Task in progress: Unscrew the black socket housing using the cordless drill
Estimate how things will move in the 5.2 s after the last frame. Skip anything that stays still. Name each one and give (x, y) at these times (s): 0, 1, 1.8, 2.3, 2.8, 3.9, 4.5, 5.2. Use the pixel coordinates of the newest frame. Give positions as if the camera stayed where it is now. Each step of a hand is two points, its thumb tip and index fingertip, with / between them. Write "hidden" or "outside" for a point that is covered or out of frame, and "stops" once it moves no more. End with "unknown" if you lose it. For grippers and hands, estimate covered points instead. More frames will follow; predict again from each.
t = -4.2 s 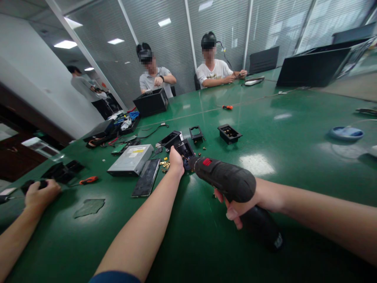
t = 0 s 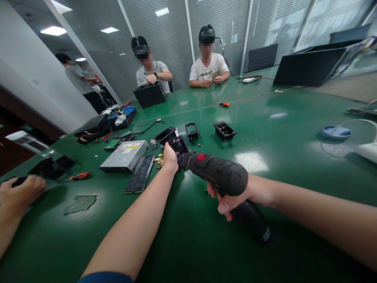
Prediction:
black and red cordless drill: (223, 176) (225, 173) (225, 168) (225, 170) (223, 174) stops
right hand: (215, 221)/(215, 200) (219, 214)/(214, 194) (221, 207)/(215, 192) (221, 208)/(216, 193) (214, 216)/(215, 196) (217, 223)/(212, 194) (214, 217)/(216, 195) (216, 220)/(217, 197)

